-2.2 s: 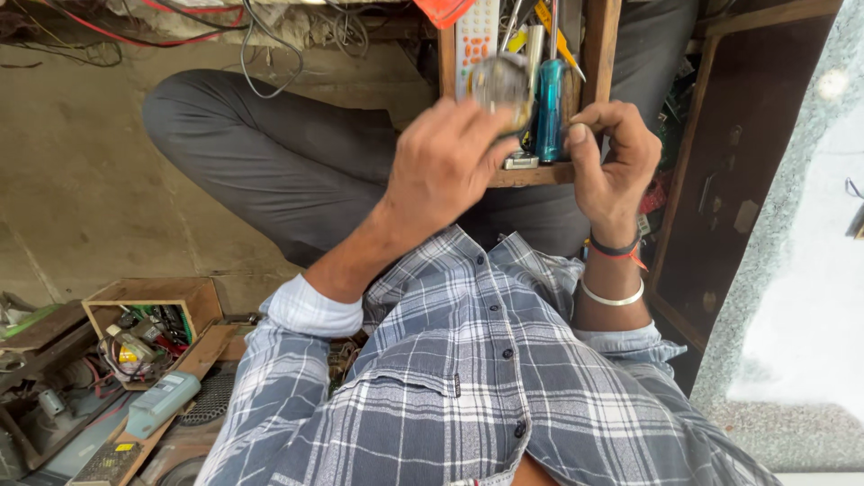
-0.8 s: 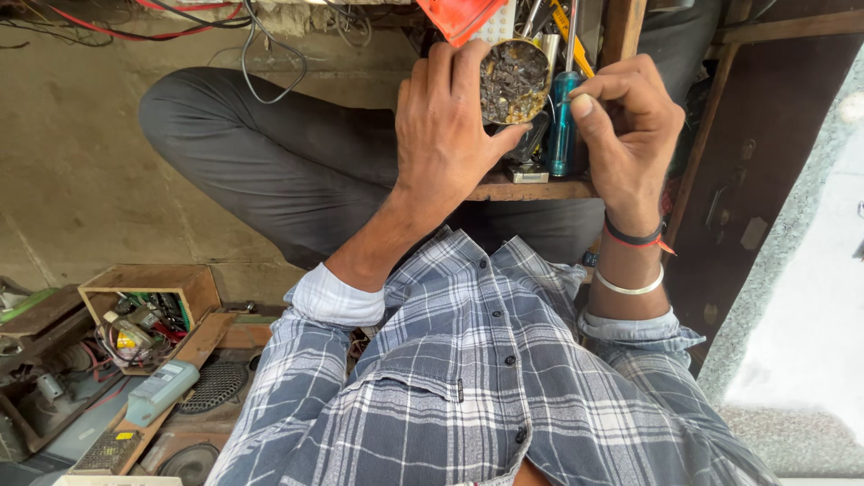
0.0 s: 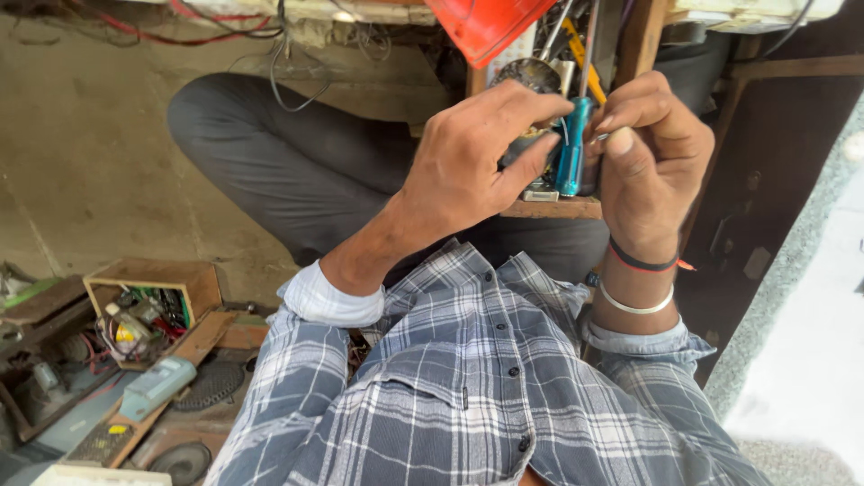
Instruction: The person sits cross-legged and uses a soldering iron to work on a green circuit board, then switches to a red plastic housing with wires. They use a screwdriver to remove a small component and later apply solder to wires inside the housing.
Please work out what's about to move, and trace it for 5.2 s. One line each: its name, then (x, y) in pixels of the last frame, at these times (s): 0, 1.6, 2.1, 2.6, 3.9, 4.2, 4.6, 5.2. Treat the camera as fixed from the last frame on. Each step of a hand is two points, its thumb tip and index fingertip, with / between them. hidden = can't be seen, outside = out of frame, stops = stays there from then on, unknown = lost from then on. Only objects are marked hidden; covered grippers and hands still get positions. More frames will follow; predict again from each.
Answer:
round tin of soldering flux: (527, 78) (527, 78) (524, 96) (526, 110) (548, 97) (552, 85) (574, 87) (598, 53)
yellow tweezers: (585, 62) (585, 62) (585, 62) (585, 62) (662, 146) (704, 136) (709, 135) (696, 113)
left hand: (553, 143)/(565, 108) (548, 165)/(547, 148) (490, 116)/(481, 84) (522, 164)/(500, 44) (540, 141)/(521, 50) (550, 128)/(524, 37) (562, 133)/(545, 35) (578, 105)/(563, 2)

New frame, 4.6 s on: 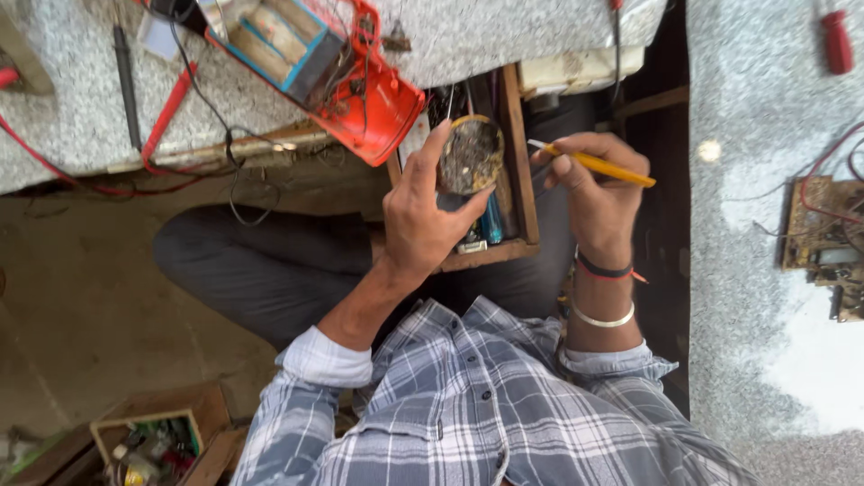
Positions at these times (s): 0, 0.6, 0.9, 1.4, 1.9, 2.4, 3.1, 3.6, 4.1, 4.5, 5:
round tin of soldering flux: (470, 154) (472, 128) (474, 128) (472, 124) (477, 150) (453, 156) stops
yellow tweezers: (597, 165) (576, 151) (575, 143) (575, 149) (578, 136) (489, 108) (482, 121) (454, 134) (411, 134) stops
left hand: (490, 189)/(445, 120) (491, 165)/(442, 97) (492, 166)/(445, 100) (490, 162)/(441, 96) (499, 183)/(451, 113) (466, 193)/(432, 156) (309, 126)/(270, 110) (310, 159)/(263, 141) (331, 158)/(285, 138) (328, 161)/(283, 139) (324, 162)/(279, 139)
right hand: (558, 158)/(560, 141) (533, 144)/(546, 131) (530, 133)/(543, 121) (532, 144)/(543, 134) (559, 136)/(557, 129) (489, 111)/(465, 94) (473, 130)/(482, 113) (469, 152)/(465, 133) (441, 159)/(440, 145) (434, 169)/(429, 155) (440, 162)/(437, 145)

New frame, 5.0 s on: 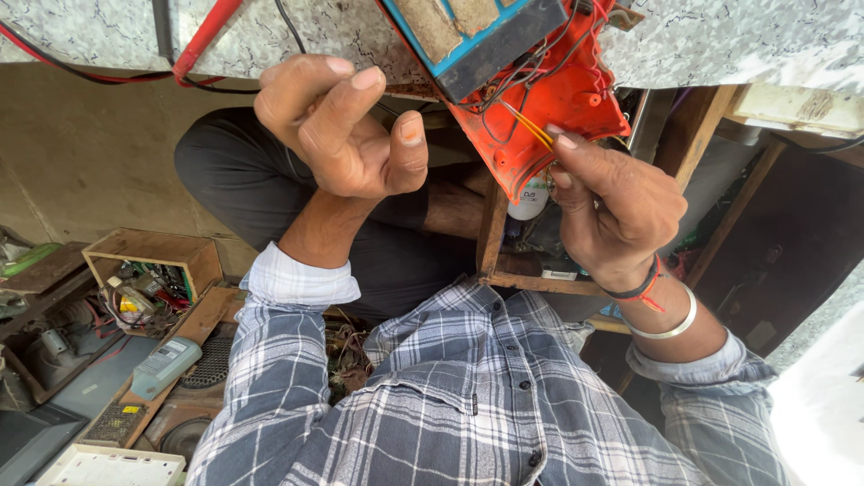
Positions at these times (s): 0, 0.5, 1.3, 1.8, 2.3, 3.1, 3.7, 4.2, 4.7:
yellow tweezers: (543, 136) (623, 171) (689, 169) (638, 203) stops
small component with wire leads: hidden hidden hidden hidden hidden (646, 179) (621, 200) (529, 128) hidden
left hand: (412, 122)/(366, 83) (403, 121)/(355, 83) (433, 162)/(392, 126) (424, 166)/(387, 123) (439, 152)/(405, 114) (630, 198)/(626, 204) (609, 195)/(593, 205) (523, 131)/(508, 136) (556, 192)/(549, 189)
right hand: (551, 156)/(560, 138) (653, 186)/(658, 167) (674, 152)/(685, 149) unknown

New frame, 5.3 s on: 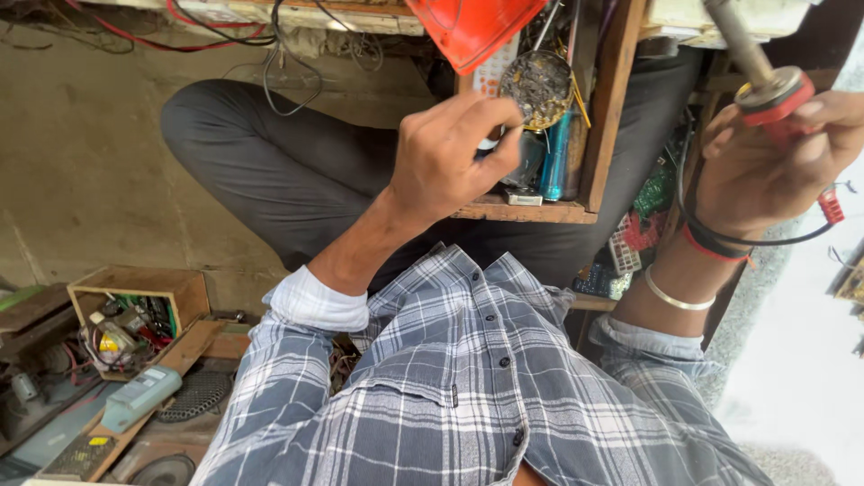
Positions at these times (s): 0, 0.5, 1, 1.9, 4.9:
round tin of soldering flux: (537, 89) hidden hidden (568, 50) hidden
red and black soldering iron: (774, 101) outside outside (780, 147) hidden
right hand: (831, 138)/(810, 106) outside outside (800, 176)/(809, 148) (772, 86)/(805, 50)

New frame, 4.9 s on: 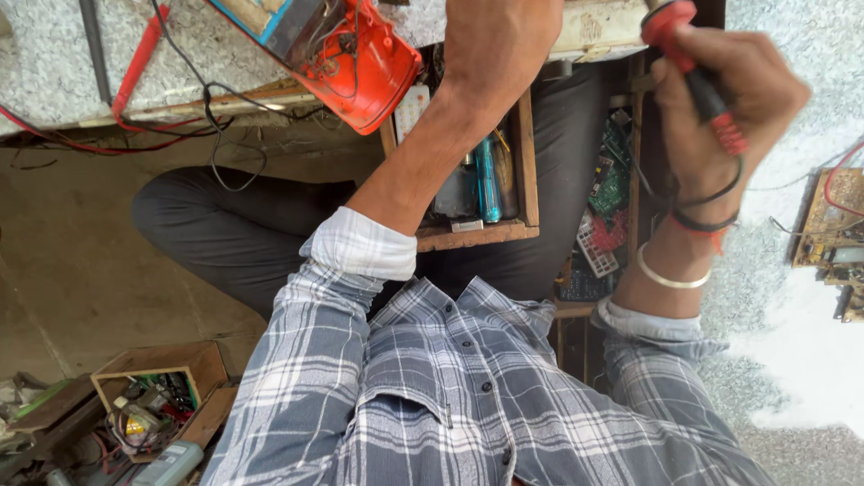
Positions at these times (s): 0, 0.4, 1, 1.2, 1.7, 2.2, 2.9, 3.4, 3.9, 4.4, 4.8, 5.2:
red and black soldering iron: (675, 34) (693, 38) (705, 82) (684, 70) (680, 65) (655, 73) (622, 92) (535, 127) (523, 120) (517, 118) (540, 109) (553, 115)
coil of solder wire: hidden hidden (434, 193) hidden hidden hidden (327, 110) (345, 124) (360, 133) (357, 129) (337, 118) (360, 116)
right hand: (675, 79)/(690, 44) (696, 75)/(716, 51) (762, 80)/(717, 85) (743, 66)/(697, 80) (739, 66)/(692, 83) (709, 74)/(673, 84) (667, 99)/(659, 83) (558, 142)/(567, 114) (545, 134)/(556, 112) (537, 130)/(541, 100) (567, 131)/(575, 99) (584, 136)/(593, 105)

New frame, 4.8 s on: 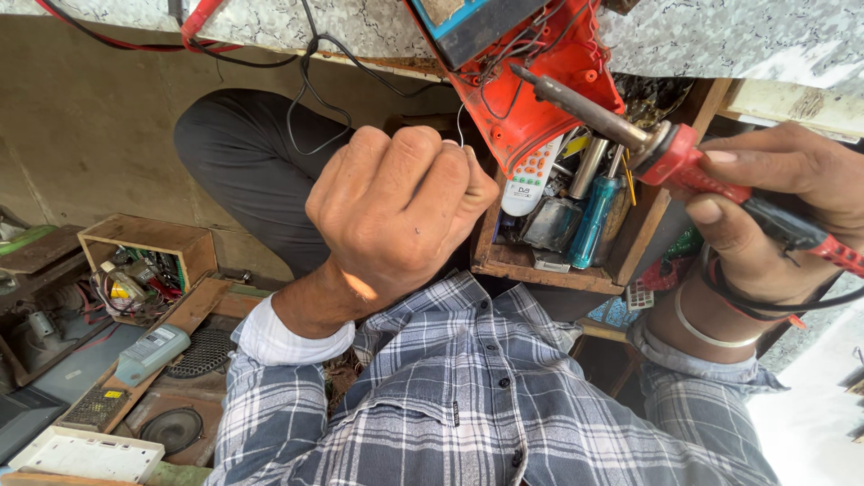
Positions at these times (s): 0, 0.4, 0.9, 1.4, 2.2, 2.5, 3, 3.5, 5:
red and black soldering iron: (672, 157) (680, 166) (655, 161) (737, 145) (741, 143) (739, 142) (740, 142) (740, 142) (667, 148)
coil of solder wire: (459, 126) (488, 134) (492, 46) (513, 93) (515, 95) (515, 95) (513, 96) (515, 98) (471, 65)
left hand: (455, 144)/(451, 159) (484, 142)/(474, 151) (407, 96)/(438, 50) (454, 120)/(478, 92) (455, 116)/(482, 91) (455, 110)/(483, 95) (454, 116)/(482, 92) (456, 109)/(485, 93) (412, 85)/(437, 72)
right hand: (692, 194)/(720, 165) (706, 204)/(735, 176) (708, 200)/(692, 169) (823, 160)/(757, 168) (821, 158)/(766, 159) (818, 157)/(763, 159) (817, 158)/(764, 162) (816, 157)/(766, 158) (694, 187)/(714, 153)

